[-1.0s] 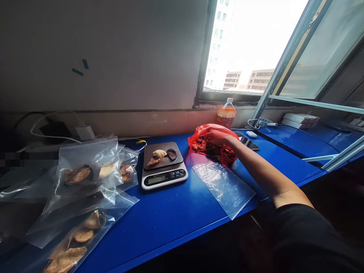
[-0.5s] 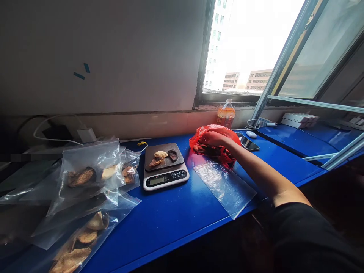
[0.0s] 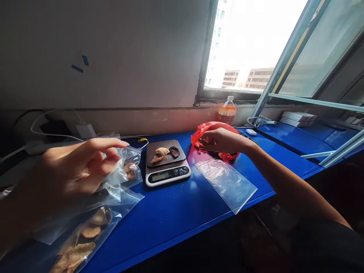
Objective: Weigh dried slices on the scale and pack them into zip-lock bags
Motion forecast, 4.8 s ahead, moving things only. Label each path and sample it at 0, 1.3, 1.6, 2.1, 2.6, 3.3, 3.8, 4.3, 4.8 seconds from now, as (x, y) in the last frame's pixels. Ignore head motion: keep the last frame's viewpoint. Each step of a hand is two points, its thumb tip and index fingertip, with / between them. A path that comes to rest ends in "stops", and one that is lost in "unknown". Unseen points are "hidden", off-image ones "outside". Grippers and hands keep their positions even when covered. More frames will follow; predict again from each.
clear zip-lock bag: (225, 184) (225, 184) (225, 184) (225, 184) (225, 184) (225, 184) (213, 190) (180, 206) (170, 220)
small tan dried slice: (200, 142) (168, 147) stops
left hand: (110, 162)/(119, 147) (119, 168)/(126, 165) (121, 168)/(128, 166) (119, 169)/(128, 168) (154, 176)/(160, 177) (162, 179)/(170, 182) (155, 179)/(162, 181) (154, 176)/(161, 170) (156, 178)/(159, 184)

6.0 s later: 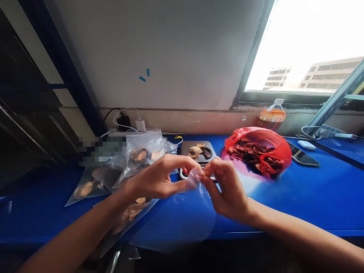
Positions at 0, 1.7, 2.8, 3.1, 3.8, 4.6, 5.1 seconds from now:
clear zip-lock bag: (179, 216) (175, 218) (178, 237) (193, 216) (190, 183) (185, 228) (188, 230)
right hand: (205, 178)/(207, 177) (198, 188)/(191, 187) (195, 194)/(184, 195) (202, 173)/(197, 175) (214, 155)/(214, 135) outside/(194, 208) outside/(210, 177)

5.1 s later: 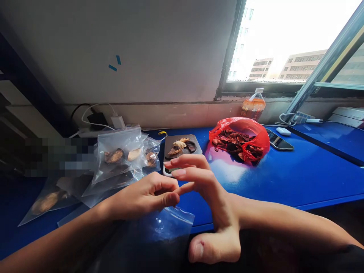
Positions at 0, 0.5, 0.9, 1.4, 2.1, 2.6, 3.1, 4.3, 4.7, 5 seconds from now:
clear zip-lock bag: (156, 239) (163, 235) (163, 232) (160, 232) (150, 229) (160, 227) (147, 232) (142, 237) (142, 235) (140, 235)
dark curled dried slice: (191, 146) (191, 146) (191, 146) (191, 146) (191, 149) (180, 172) (178, 174) (179, 167) (173, 186) (161, 213)
left hand: (188, 196)/(168, 208) (185, 205)/(170, 213) (188, 210)/(171, 213) (184, 215)/(166, 212) (171, 173)/(157, 183) (175, 179)/(162, 186) (174, 181)/(160, 186) (163, 180)/(150, 189) (162, 174)/(148, 186) (166, 164)/(150, 183)
right hand: outside/(176, 178) outside/(165, 188) outside/(167, 170) outside/(156, 198) (195, 155)/(192, 156) (183, 169)/(180, 167) (176, 175)/(176, 171) (184, 157)/(187, 157) (171, 175)/(172, 174) (165, 180)/(169, 189)

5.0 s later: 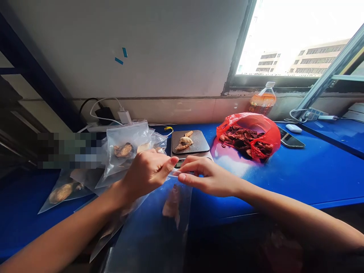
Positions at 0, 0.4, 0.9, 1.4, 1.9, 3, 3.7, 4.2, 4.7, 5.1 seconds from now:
clear zip-lock bag: (152, 226) (157, 219) (156, 221) (156, 217) (156, 218) (159, 206) (188, 173) (191, 190) (191, 191) (190, 185)
dark curled dried slice: (172, 206) (172, 216) (171, 221) (173, 226) (172, 225) (169, 211) (197, 188) (201, 206) stops
long brown dried slice: (181, 146) (184, 148) (175, 165) (160, 209) (150, 230) (150, 233) (181, 199) (180, 209) stops
left hand: (176, 159)/(160, 177) (174, 158)/(156, 176) (167, 154)/(155, 176) (163, 155)/(153, 176) (162, 152)/(150, 174) (162, 142)/(159, 153) (166, 143)/(162, 135) (181, 160)/(178, 159) (180, 156)/(181, 159) (176, 153)/(177, 157)
right hand: (175, 175)/(178, 183) (183, 153)/(180, 153) (178, 167)/(173, 164) (184, 139)/(185, 126) (186, 142)/(180, 141) (173, 168)/(164, 161) (201, 137)/(198, 116) (187, 160)/(172, 148) (187, 158)/(175, 141) (189, 153)/(179, 136)

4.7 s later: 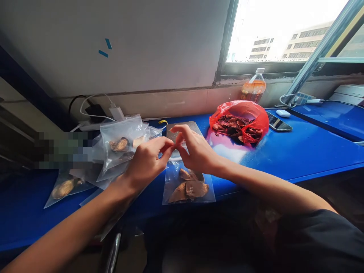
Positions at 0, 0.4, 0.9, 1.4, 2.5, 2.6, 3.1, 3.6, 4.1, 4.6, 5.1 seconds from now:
clear zip-lock bag: (188, 178) (186, 172) (177, 156) (169, 153) (134, 139) (130, 137) (130, 137) hidden hidden hidden hidden
dark curled dried slice: (197, 189) (196, 187) (185, 175) (178, 170) hidden hidden hidden hidden hidden hidden hidden
long brown dried slice: (178, 193) (177, 192) (166, 177) (161, 175) (122, 143) (118, 140) hidden hidden hidden hidden hidden
zip-lock bag of tan slices: (124, 198) (124, 198) (124, 198) (124, 198) (124, 198) (124, 198) (125, 200) (146, 110) (132, 145) (139, 146) (139, 146)
left hand: (174, 146)/(175, 149) (169, 143)/(171, 147) (154, 130)/(155, 134) (143, 127)/(144, 130) unknown
right hand: (182, 148)/(169, 132) (182, 142)/(172, 127) (192, 127)/(185, 110) (195, 121)/(190, 107) (205, 116)/(205, 104) (199, 121)/(197, 116) (139, 240)/(119, 209) (154, 124)/(145, 107) (160, 160)/(145, 158) (152, 184)/(143, 167) (150, 187)/(137, 173)

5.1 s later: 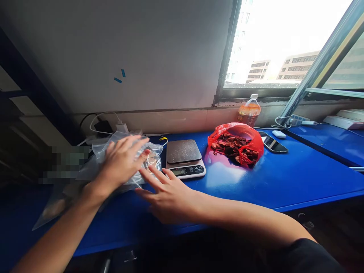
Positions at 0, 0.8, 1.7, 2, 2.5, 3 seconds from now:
left hand: (147, 148)/(147, 139) (129, 140)/(131, 139) (139, 148)/(141, 147) (140, 149)/(143, 147) (141, 152)/(144, 150) (141, 153)/(146, 150)
right hand: (147, 206)/(136, 191) (218, 151)/(214, 152) (215, 155)/(214, 155) (216, 158)/(217, 158) (215, 153)/(216, 155) (229, 138)/(227, 144)

